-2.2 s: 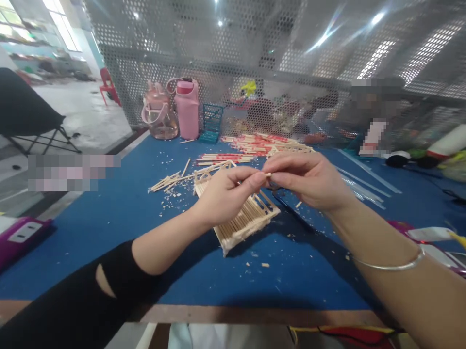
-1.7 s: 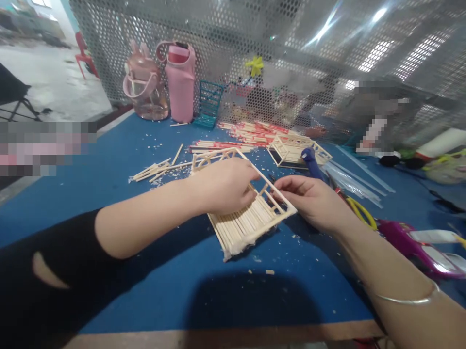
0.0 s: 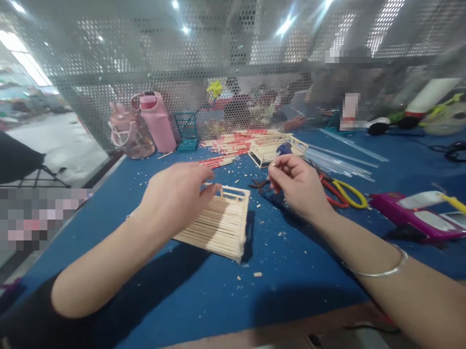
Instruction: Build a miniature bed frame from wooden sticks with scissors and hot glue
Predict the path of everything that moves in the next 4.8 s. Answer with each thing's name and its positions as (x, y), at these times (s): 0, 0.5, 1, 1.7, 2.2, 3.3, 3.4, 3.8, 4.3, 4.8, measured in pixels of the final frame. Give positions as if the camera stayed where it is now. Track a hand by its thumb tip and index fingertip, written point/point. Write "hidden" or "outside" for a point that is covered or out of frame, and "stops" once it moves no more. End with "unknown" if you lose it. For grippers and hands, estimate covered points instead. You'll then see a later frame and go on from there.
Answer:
wooden stick bed frame: (213, 221) (212, 221) (226, 223) (235, 228) (226, 233) (235, 234) stops
short wooden stick piece: (272, 166) (276, 161) (277, 158) (259, 178) (242, 195) hidden hidden hidden hidden hidden
left hand: (216, 185)/(208, 181) (209, 196)/(202, 200) (230, 189)/(217, 200) (242, 188)/(226, 200) (229, 193)/(227, 200) (237, 202)/(237, 202) (236, 202)/(236, 203) (239, 202)/(239, 200) (237, 204)/(238, 202) (235, 204)/(234, 204)
right hand: (266, 168)/(273, 169) (273, 165)/(276, 167) (275, 164)/(276, 167) (269, 169)/(262, 175) (248, 196)/(239, 203) (239, 194)/(234, 199) (238, 194)/(233, 199) (239, 193)/(235, 199) (239, 195)/(237, 200) (240, 195)/(239, 202)

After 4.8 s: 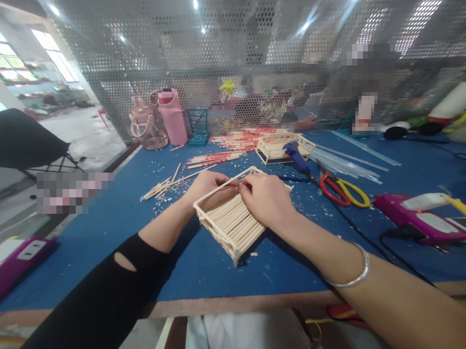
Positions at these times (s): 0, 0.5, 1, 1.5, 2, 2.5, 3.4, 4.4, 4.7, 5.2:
right hand: (243, 184)/(241, 191) (243, 184)/(240, 188) (243, 185)/(241, 189) (244, 184)/(242, 188) (244, 184)/(242, 189) (245, 183)/(243, 189) (243, 183)/(241, 188) (242, 183)/(242, 189) (245, 181)/(242, 188) (252, 199)/(266, 209)

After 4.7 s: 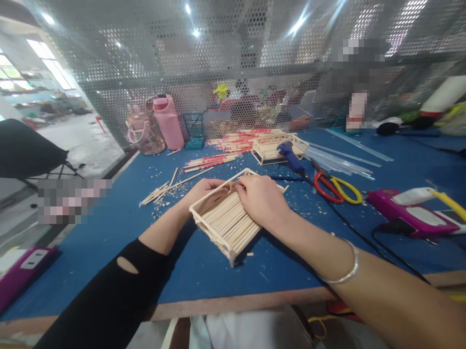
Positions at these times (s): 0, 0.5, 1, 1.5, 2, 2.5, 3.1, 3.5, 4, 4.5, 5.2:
blue hot glue gun: (288, 154) (288, 154) (293, 147) (299, 138) (275, 184) (272, 185) (273, 183) (276, 184) (271, 199) (271, 210) (269, 207)
left hand: (233, 193)/(238, 192) (235, 193)/(235, 192) (234, 197)/(230, 196) (235, 198)/(228, 191) (234, 195)/(230, 182) (235, 196)/(231, 181) (235, 196)/(231, 181) (234, 195)/(231, 181) (229, 194)/(227, 183) (231, 203)/(233, 190) (231, 203)/(234, 190)
right hand: (240, 184)/(238, 190) (247, 202)/(261, 211) unknown

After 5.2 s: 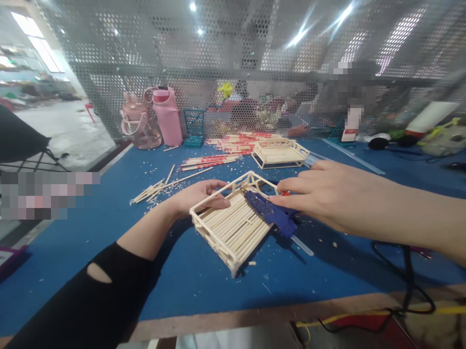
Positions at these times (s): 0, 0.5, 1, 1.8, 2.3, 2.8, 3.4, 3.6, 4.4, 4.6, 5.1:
blue hot glue gun: (275, 212) (277, 209) (276, 212) (276, 212) (281, 208) (286, 162) stops
short wooden stick piece: (248, 221) (248, 221) (248, 221) (248, 221) (248, 221) (248, 221) (247, 219) (246, 219) (245, 204) (240, 192) (237, 192)
left hand: (234, 206)/(236, 192) (233, 206)/(236, 192) (234, 205)/(235, 193) (234, 206)/(235, 193) (234, 206)/(235, 193) (233, 206)/(230, 197) (234, 208)/(231, 195) (234, 208)/(230, 195) (234, 209)/(228, 199) (237, 209)/(229, 201) (240, 216)/(229, 204)
right hand: (301, 201)/(272, 205) (303, 200)/(278, 205) (305, 198)/(274, 205) (301, 200)/(277, 209) (312, 197)/(283, 201) (293, 168)/(286, 160) (247, 222)/(245, 232) (250, 217)/(249, 228) (247, 204)/(244, 211) (243, 194)/(242, 202) (242, 192)/(241, 198)

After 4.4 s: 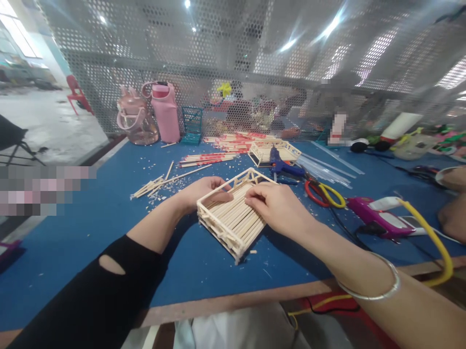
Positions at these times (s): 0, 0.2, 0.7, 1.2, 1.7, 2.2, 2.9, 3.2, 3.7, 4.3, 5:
wooden stick bed frame: (237, 214) (239, 215) (241, 218) (242, 216) (240, 216) (240, 216) (233, 210) (227, 205) stops
short wooden stick piece: (246, 198) (241, 187) (239, 187) (239, 185) (238, 185) (238, 183) (237, 176) stops
left hand: (236, 202)/(230, 194) (238, 203)/(231, 196) (242, 209)/(230, 198) (243, 207)/(230, 197) (243, 208)/(230, 197) (242, 206)/(229, 198) (229, 198)/(227, 194) (218, 170)/(217, 173) (197, 153)/(192, 135) (184, 162)/(177, 158) (224, 174)/(220, 179)
right hand: (248, 198)/(245, 204) (244, 189)/(242, 196) (242, 187)/(241, 193) (243, 185)/(240, 188) (244, 185)/(240, 189) (242, 185)/(238, 186) (288, 158)/(297, 175) (277, 163)/(288, 181) (291, 159)/(293, 178) (278, 170)/(291, 176) (274, 172)/(277, 173)

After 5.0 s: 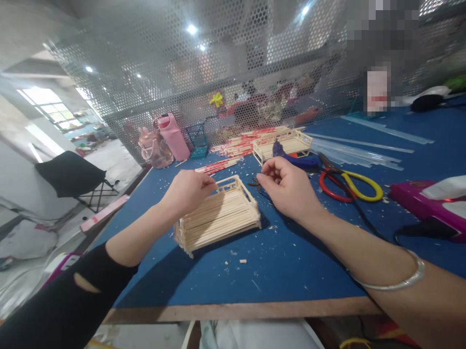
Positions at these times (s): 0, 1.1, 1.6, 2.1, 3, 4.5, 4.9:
wooden stick bed frame: (218, 214) (223, 213) stops
left hand: (213, 186)/(214, 190) (186, 167)/(202, 189) (179, 171)/(207, 191) (181, 174)/(209, 192) (183, 175)/(209, 193) (176, 173)/(195, 183) (232, 191)/(234, 150)
right hand: (259, 177)/(263, 176) (279, 175)/(276, 170) (268, 171)/(269, 165) (238, 191)/(220, 168) (237, 187)/(218, 175) (261, 151)/(265, 165) (273, 182)/(262, 164)

